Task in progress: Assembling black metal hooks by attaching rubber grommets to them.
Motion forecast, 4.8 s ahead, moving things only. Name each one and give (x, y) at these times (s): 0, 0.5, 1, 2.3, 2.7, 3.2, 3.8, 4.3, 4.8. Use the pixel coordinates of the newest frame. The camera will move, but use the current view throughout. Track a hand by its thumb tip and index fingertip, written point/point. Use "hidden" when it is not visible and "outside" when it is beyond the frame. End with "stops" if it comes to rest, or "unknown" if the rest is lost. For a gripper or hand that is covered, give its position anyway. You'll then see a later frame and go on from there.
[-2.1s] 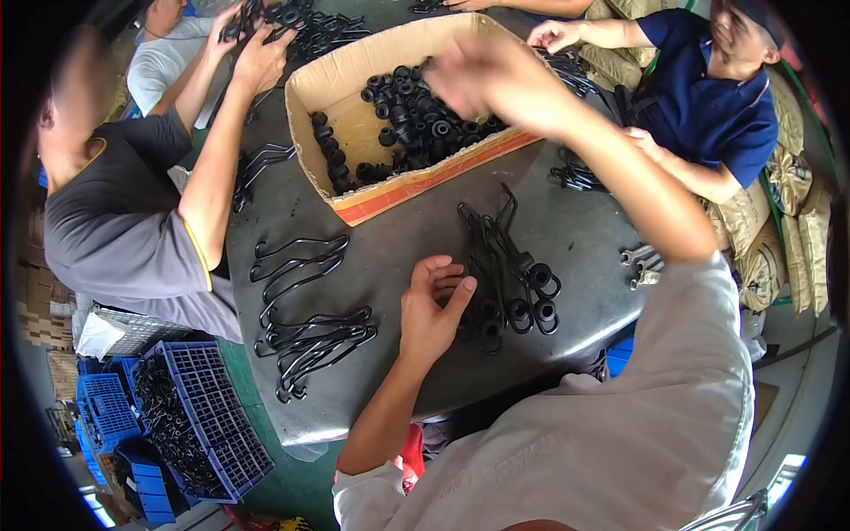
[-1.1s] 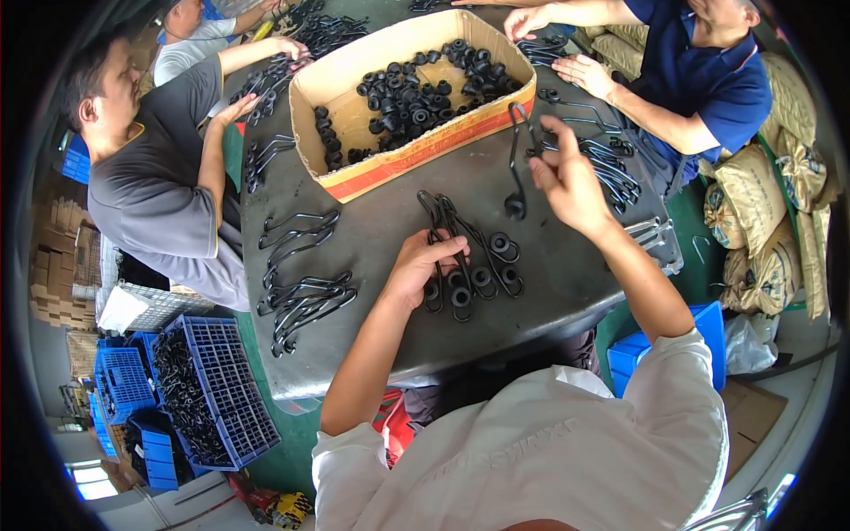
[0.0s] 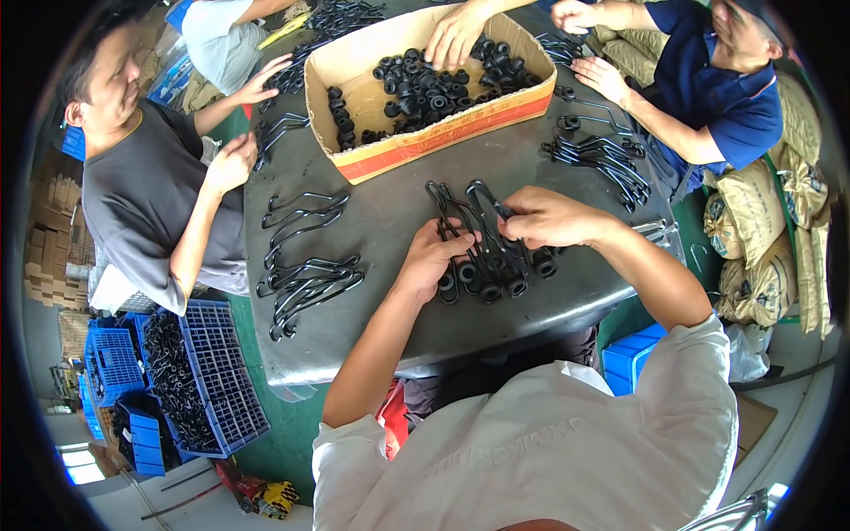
left hand: (468, 232)/(461, 224) (449, 221)/(470, 222) (469, 230)/(470, 230) (306, 422)/(264, 399) unknown
right hand: (505, 232)/(517, 239) (460, 195)/(473, 202) (467, 193)/(470, 200) (719, 266)/(713, 218) unknown

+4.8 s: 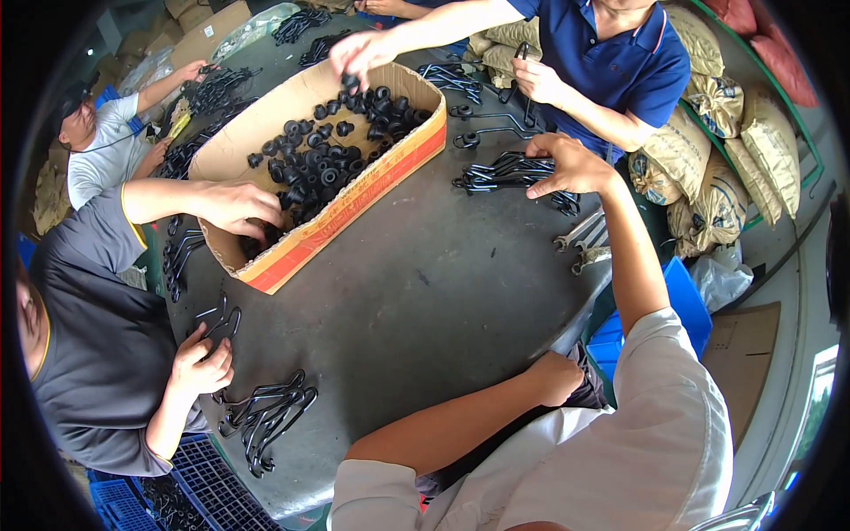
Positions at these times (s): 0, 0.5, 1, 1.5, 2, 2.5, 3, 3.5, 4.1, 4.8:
bunch of bare black hooks: (515, 175) (515, 175) (515, 175) (515, 175) (515, 175) (515, 175) (505, 214) (479, 251) (422, 294) (428, 288)
left hand: (564, 392)/(559, 383) (565, 391)/(561, 385) (564, 390)/(562, 387) (567, 387)/(570, 378) (579, 386)/(579, 381) (561, 393)/(561, 386) (561, 396)/(559, 389) (561, 393)/(560, 388) (564, 383)/(566, 377) (355, 266)/(354, 288)
right hand: (532, 193)/(531, 157) (548, 184)/(538, 159) (510, 196)/(505, 177) (440, 300)/(433, 289) (500, 231)/(491, 213) (555, 185)/(556, 179) (523, 240)/(510, 174) (485, 273)/(458, 228) (387, 294)/(413, 245) (411, 240)/(419, 238)

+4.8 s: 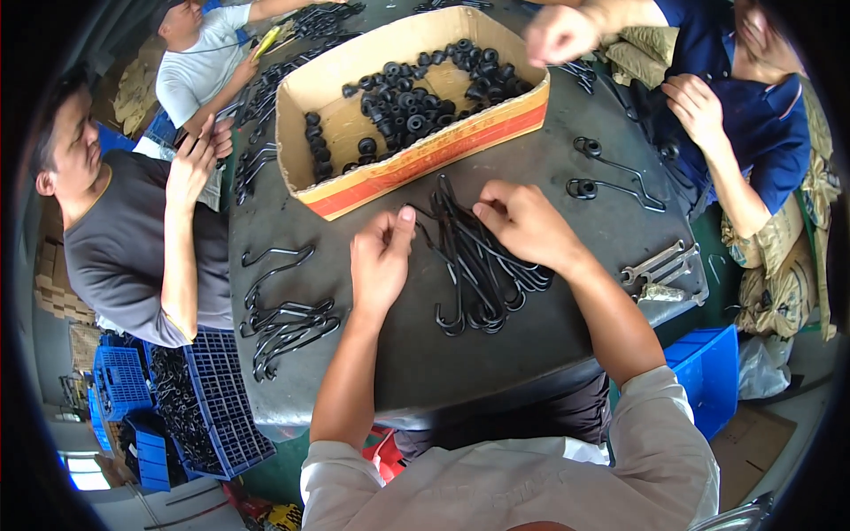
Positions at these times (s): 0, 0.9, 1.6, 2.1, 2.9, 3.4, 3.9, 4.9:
bunch of bare black hooks: (481, 259) (476, 255) (400, 265) (396, 269) (404, 290) stops
black metal double hook: hidden hidden hidden hidden (381, 253) (386, 239) (374, 228) (361, 234)
left hand: (417, 214)/(410, 235) (438, 226)/(443, 239) (384, 235)/(375, 224) (388, 250)/(369, 256) (385, 215)/(392, 251) (407, 233)/(412, 257) (345, 253)/(379, 257) (315, 206)/(384, 193)
right hand: (480, 206)/(490, 207) (475, 217)/(484, 206) (414, 255)/(408, 218) (429, 256)/(429, 234) (431, 282)/(427, 280) (423, 282)/(423, 275) (434, 281)/(429, 279) (420, 124)/(431, 112)

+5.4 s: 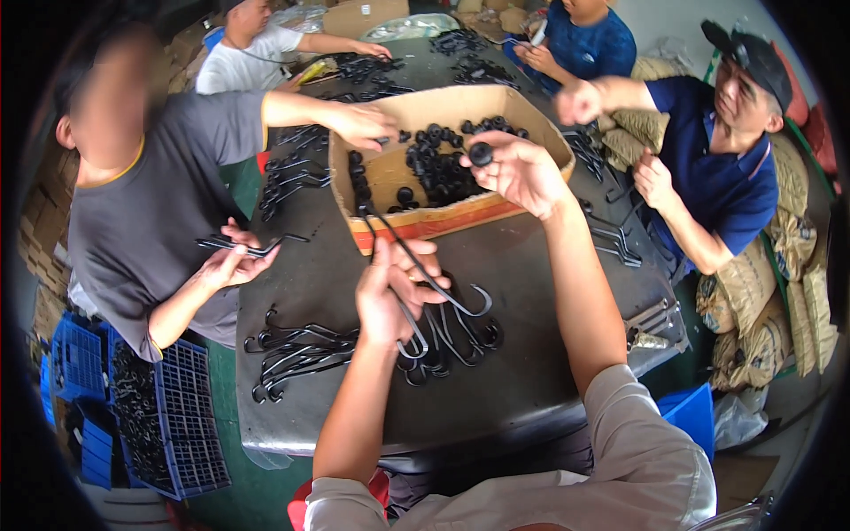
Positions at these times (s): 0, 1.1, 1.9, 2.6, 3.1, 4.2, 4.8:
black metal double hook: (414, 276) (427, 185) (417, 180) (407, 176) (384, 198) (597, 97) (571, 91)
black rubber grommet: (481, 154) (490, 160) (476, 179) (463, 171) (427, 183) hidden hidden
left hand: (372, 238)/(425, 243) (375, 118)/(419, 134) (377, 117)/(418, 142) (358, 118)/(397, 133) (334, 127)/(366, 134) (414, 170)/(407, 166) (420, 143)/(411, 153)
right hand: (494, 146)/(472, 137) (511, 143)/(477, 133) (491, 153)/(463, 160) (423, 214)/(446, 159) (408, 234)/(425, 181) (616, 90)/(598, 118) (589, 90)/(572, 118)

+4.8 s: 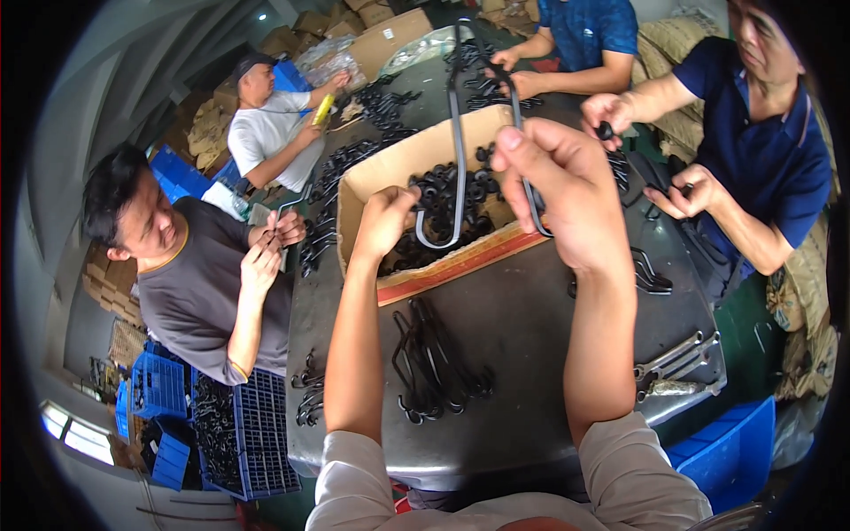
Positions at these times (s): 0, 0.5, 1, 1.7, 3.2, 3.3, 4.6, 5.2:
black metal double hook: (489, 139) (418, 169) (379, 202) (392, 212) (376, 211) (376, 210) (381, 217) (381, 272)
black rubber grommet: hidden hidden hidden hidden hidden hidden (417, 257) (422, 294)
black rubber grommet: hidden (391, 223) (396, 249) (412, 258) (407, 252) (408, 253) (390, 280) (393, 322)
left hand: (415, 196)/(414, 204) (368, 206)/(399, 200) (399, 212)/(413, 224) (420, 210)/(434, 245) (488, 295)/(438, 213) (487, 294)/(439, 214) (389, 245)/(418, 196) (422, 206)/(448, 232)
right hand: (510, 130)/(503, 170) (486, 149)/(492, 187) (464, 166)/(479, 202) (457, 181)/(474, 211) (477, 161)/(483, 196) (476, 161)/(483, 195) (475, 156)/(465, 208) (459, 222)/(472, 230)

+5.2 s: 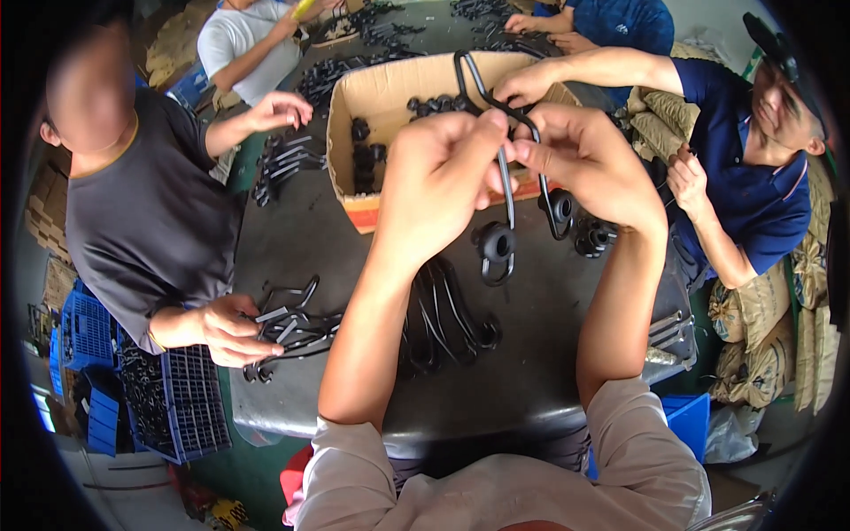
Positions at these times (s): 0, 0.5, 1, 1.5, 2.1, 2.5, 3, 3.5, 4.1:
black metal double hook: (511, 166) (547, 248) (533, 288) stops
black rubber grommet: (559, 206) (578, 271) (534, 319) stops
black rubber grommet: (497, 242) (546, 309) (532, 331) stops
black metal double hook: hidden hidden hidden hidden hidden hidden hidden (429, 294) (476, 162)
left hand: (498, 115)/(506, 155) (477, 127)/(447, 159) (377, 96)/(381, 135) (362, 96)/(370, 128) (370, 92)/(372, 130) (367, 91)/(370, 130) (392, 98)/(384, 140) (382, 64)/(378, 113) (475, 108)/(484, 147)
right hand: (515, 148)/(523, 162) (556, 223)/(581, 228) (551, 240)/(560, 238) (472, 152)/(475, 151) (463, 149)/(466, 140) (468, 130)/(457, 106) (433, 312)/(458, 305) (406, 271)/(437, 283) (477, 188)/(483, 211)

